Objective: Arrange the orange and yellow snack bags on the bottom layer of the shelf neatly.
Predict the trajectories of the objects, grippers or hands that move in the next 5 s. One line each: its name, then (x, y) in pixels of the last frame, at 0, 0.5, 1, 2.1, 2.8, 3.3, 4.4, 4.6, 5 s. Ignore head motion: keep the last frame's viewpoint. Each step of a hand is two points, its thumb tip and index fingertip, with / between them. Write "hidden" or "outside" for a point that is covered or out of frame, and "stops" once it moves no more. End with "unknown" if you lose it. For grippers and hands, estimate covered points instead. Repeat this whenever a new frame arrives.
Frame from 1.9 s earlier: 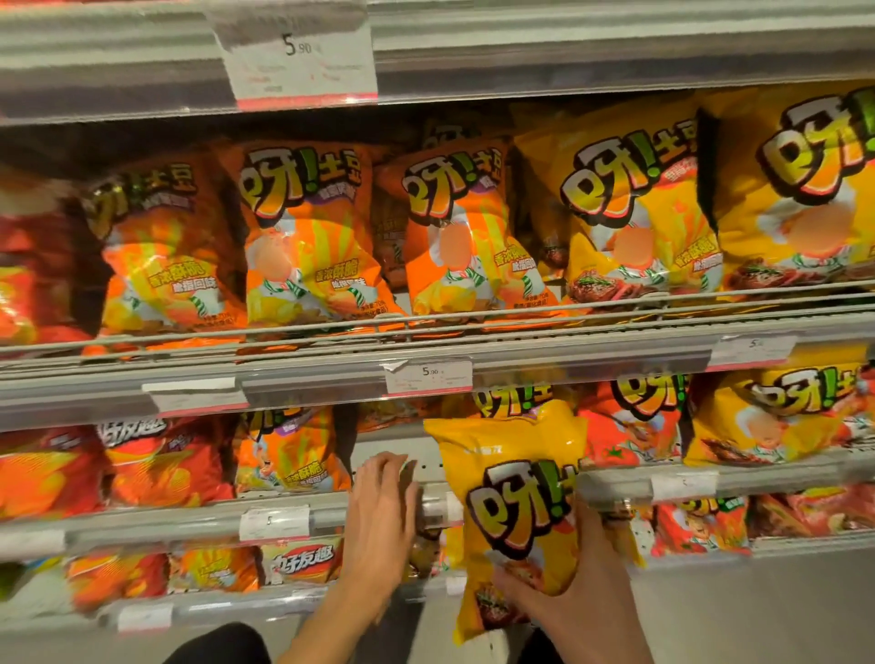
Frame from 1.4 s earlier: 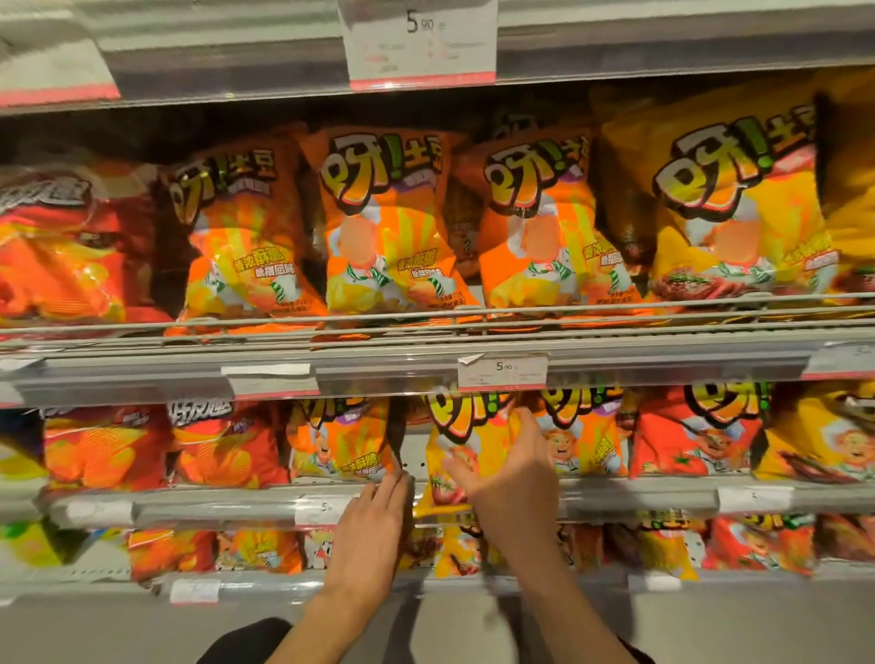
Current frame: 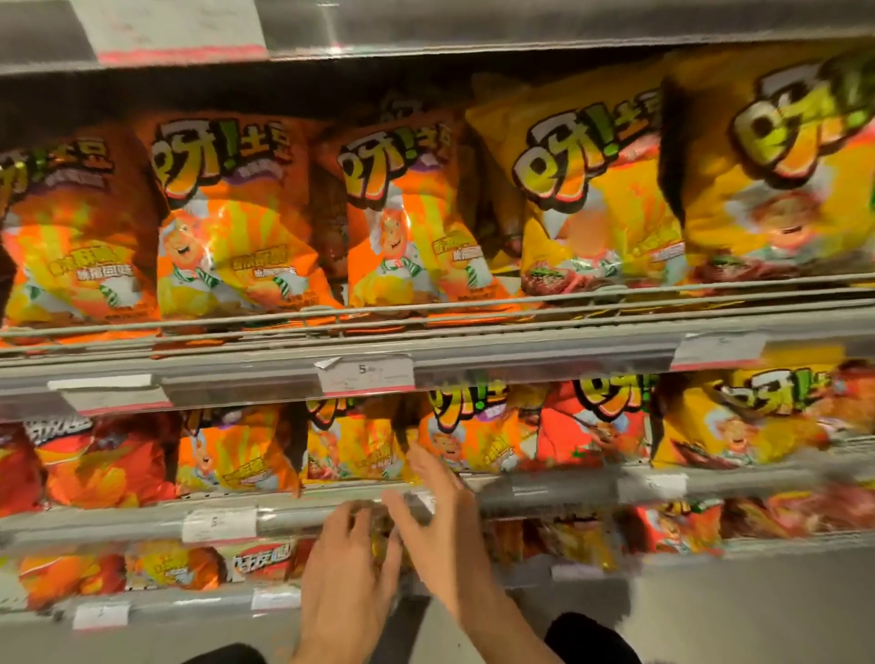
red tomato snack bag: (597, 420) (597, 420) (604, 411) (672, 402) (759, 395) (753, 401) (754, 404) (748, 410) (748, 410)
yellow potato snack bag: (745, 415) (745, 415) (731, 407) (873, 542) (861, 575) (866, 594) (855, 603) (824, 592) (641, 497)
left hand: (395, 543)/(378, 517) (630, 458)/(582, 405) (636, 421)/(580, 413) (722, 424)/(647, 407) (796, 416)/(719, 410) (784, 420)/(717, 424) (791, 451)/(678, 411) (728, 439)/(660, 412) (527, 518)/(523, 479)
right hand: (383, 491)/(402, 437) (711, 462)/(787, 455) (722, 416)/(784, 379) (837, 552)/outside (829, 581)/outside (827, 596)/outside (811, 614)/(855, 587) (780, 619)/(835, 579) (630, 525)/(655, 481)

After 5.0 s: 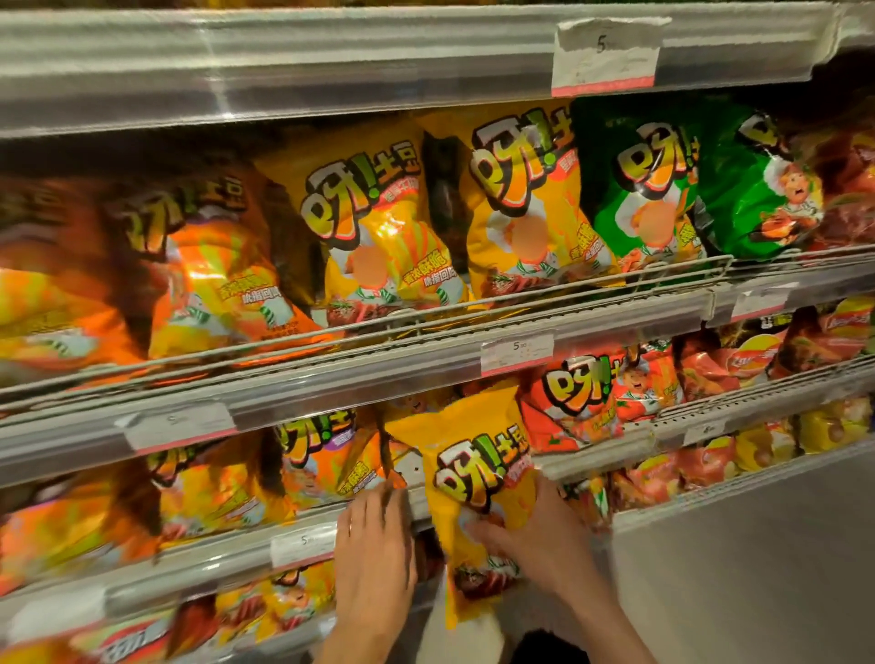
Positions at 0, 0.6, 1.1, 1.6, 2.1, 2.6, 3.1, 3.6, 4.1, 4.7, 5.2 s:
yellow potato snack bag: (476, 496) (438, 428) (446, 429) (442, 424) (442, 413) stops
red tomato snack bag: (388, 559) (388, 559) (388, 559) (388, 559) (388, 559) (388, 559) (391, 550) (393, 557) (395, 561) (491, 538) (490, 541)
yellow potato snack bag: (467, 539) (467, 539) (467, 539) (467, 539) (467, 539) (467, 539) (467, 525) (472, 527) (512, 558) (611, 614) (591, 619)
left hand: (396, 536)/(392, 498) (402, 543)/(394, 496) (416, 547)/(397, 508) (407, 561)/(403, 519) (385, 625)/(380, 589) (394, 574)/(363, 556) (410, 561)/(397, 559) (411, 564)/(393, 552) (414, 556)/(397, 551) (507, 537)/(488, 527) (505, 557)/(492, 531)
right hand: (461, 524)/(497, 477) (416, 418)/(467, 413) (426, 435)/(492, 397) (435, 453)/(482, 413) (490, 585)/(512, 568) (465, 569)/(498, 538) (439, 542)/(476, 514) (446, 545)/(494, 503) (489, 599)/(518, 551) (583, 646)/(607, 614) (561, 659)/(587, 616)

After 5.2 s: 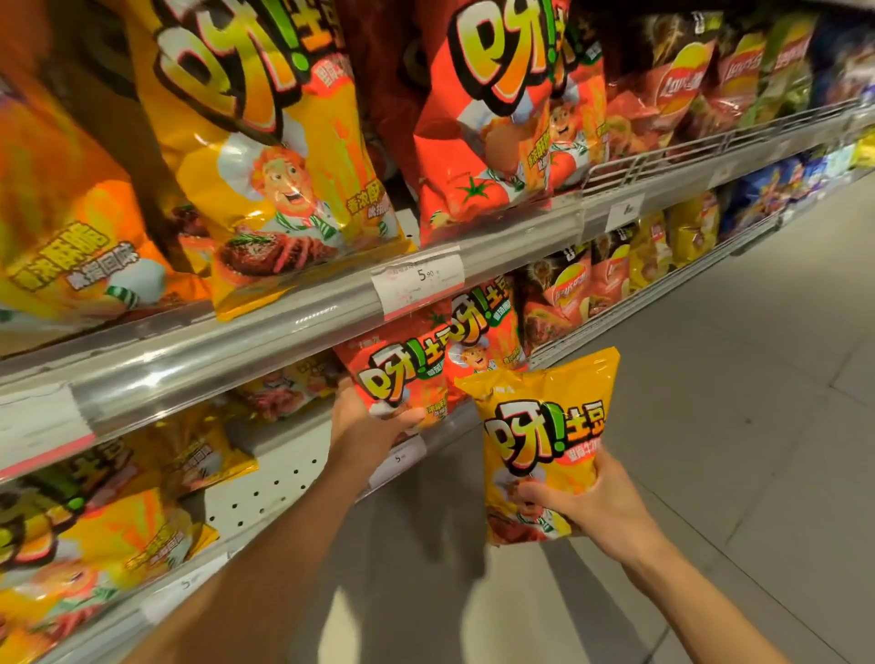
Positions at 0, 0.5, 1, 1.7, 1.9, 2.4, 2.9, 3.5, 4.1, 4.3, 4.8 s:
red tomato snack bag: (402, 372) (350, 394) stops
yellow potato snack bag: (543, 446) (355, 464) (264, 450) (278, 441) stops
left hand: (423, 416)/(399, 389) (189, 602)/(191, 555) (191, 597)/(216, 571) (165, 619)/(157, 563) outside/(19, 645) outside outside outside outside outside outside
right hand: (522, 499)/(538, 445) (326, 542)/(355, 464) (228, 476)/(262, 425) (255, 491)/(305, 445) (197, 546)/(237, 489) outside outside outside outside outside outside

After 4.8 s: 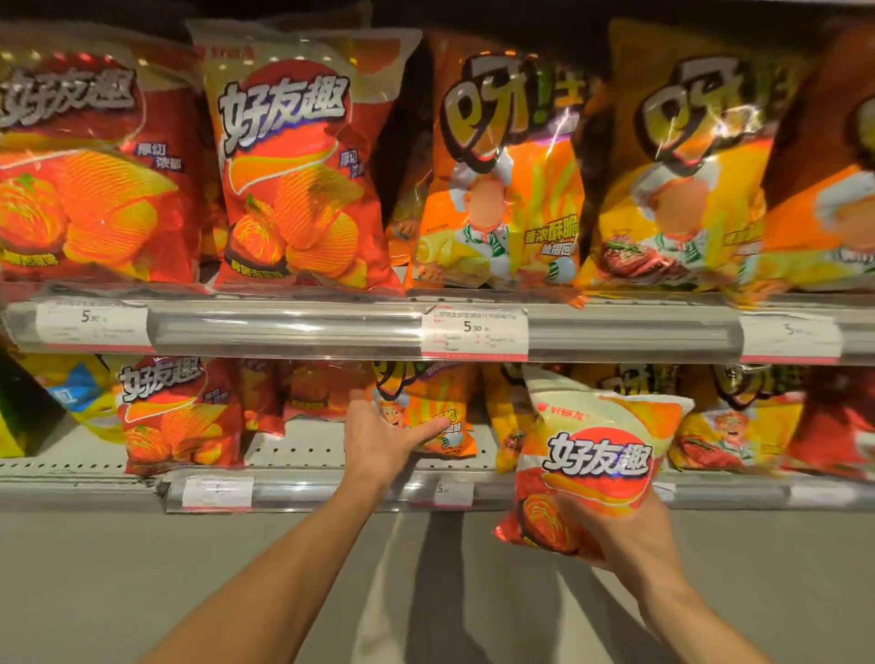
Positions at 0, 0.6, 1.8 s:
red and white chip bag: (591, 465) (541, 479) (314, 408)
left hand: (448, 425)/(404, 406) (467, 446)/(419, 418) (266, 503)/(257, 458)
right hand: (547, 501)/(582, 462) (511, 525)/(530, 471) (277, 423)/(352, 395)

